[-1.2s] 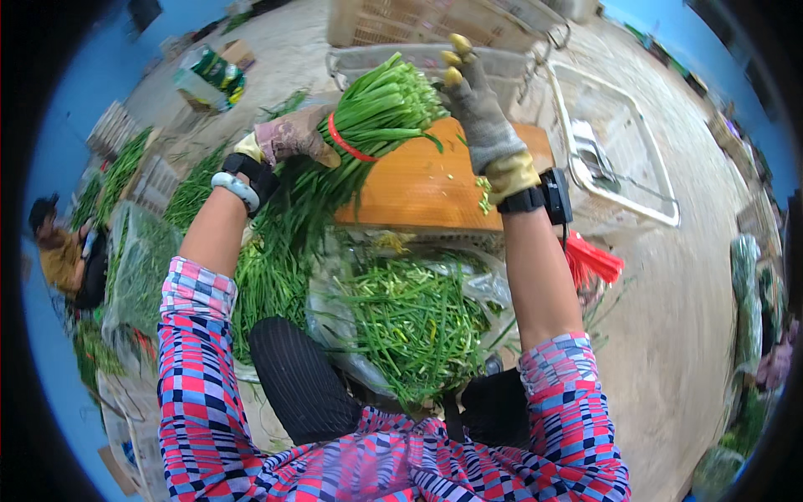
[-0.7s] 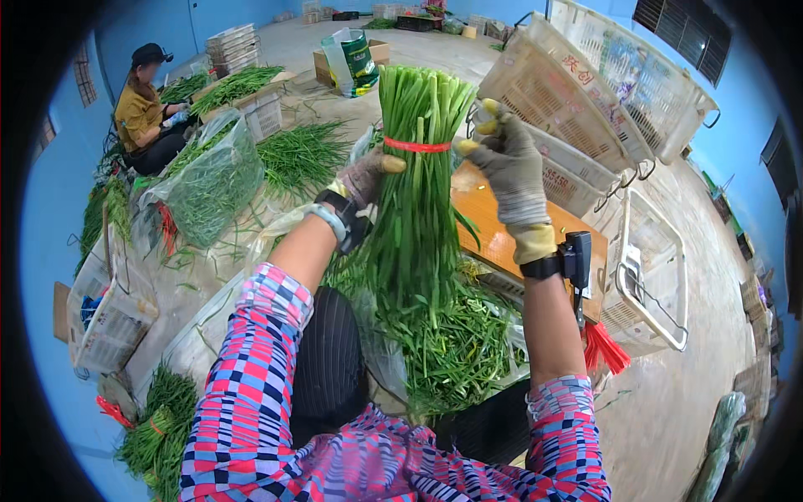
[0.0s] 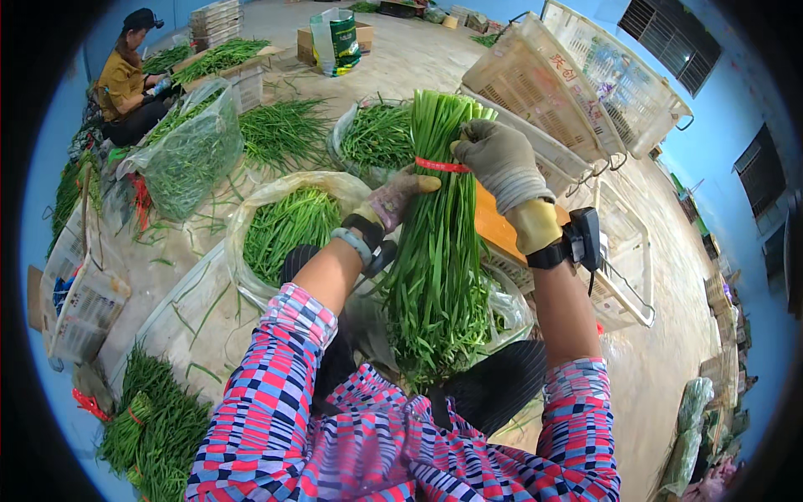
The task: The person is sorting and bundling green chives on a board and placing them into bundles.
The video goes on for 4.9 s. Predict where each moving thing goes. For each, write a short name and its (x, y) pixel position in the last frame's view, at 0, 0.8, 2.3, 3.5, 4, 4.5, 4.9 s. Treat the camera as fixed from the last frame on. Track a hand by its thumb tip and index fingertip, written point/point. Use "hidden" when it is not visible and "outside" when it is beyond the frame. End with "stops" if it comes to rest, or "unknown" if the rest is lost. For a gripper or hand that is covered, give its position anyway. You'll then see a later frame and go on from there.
chive bundle tied with red band: (439, 211) (449, 243) (394, 143) (79, 412) (137, 409) (135, 424) (135, 424)
bunch of loose green chives: (291, 226) (291, 226) (291, 226) (291, 226) (291, 226) (291, 226) (304, 241)
left hand: (439, 180)/(451, 169) (452, 210)/(471, 196) (367, 124)/(375, 103) unknown
right hand: (457, 145)/(467, 132) (496, 146)/(494, 130) (428, 194)/(417, 157) (297, 223)/(276, 204) (393, 187)/(381, 179) (392, 207)/(392, 196) (331, 217)/(346, 220)

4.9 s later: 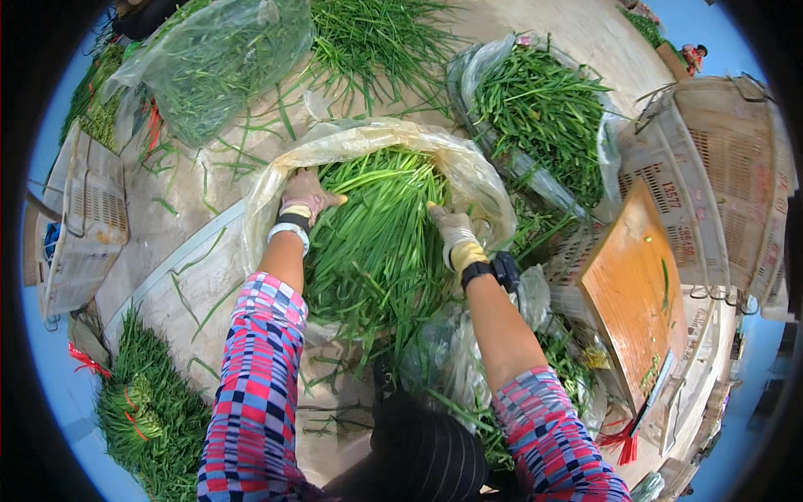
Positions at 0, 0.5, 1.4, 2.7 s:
bunch of loose green chives: (374, 228) (336, 234) (348, 247) (360, 261)
left hand: (339, 198)/(307, 159) (328, 190)/(311, 165) (328, 197)/(306, 172) (385, 258)/(371, 224)
right hand: (427, 205)/(445, 208) (373, 190)/(385, 206) (402, 204)/(413, 190) (404, 243)/(410, 228)

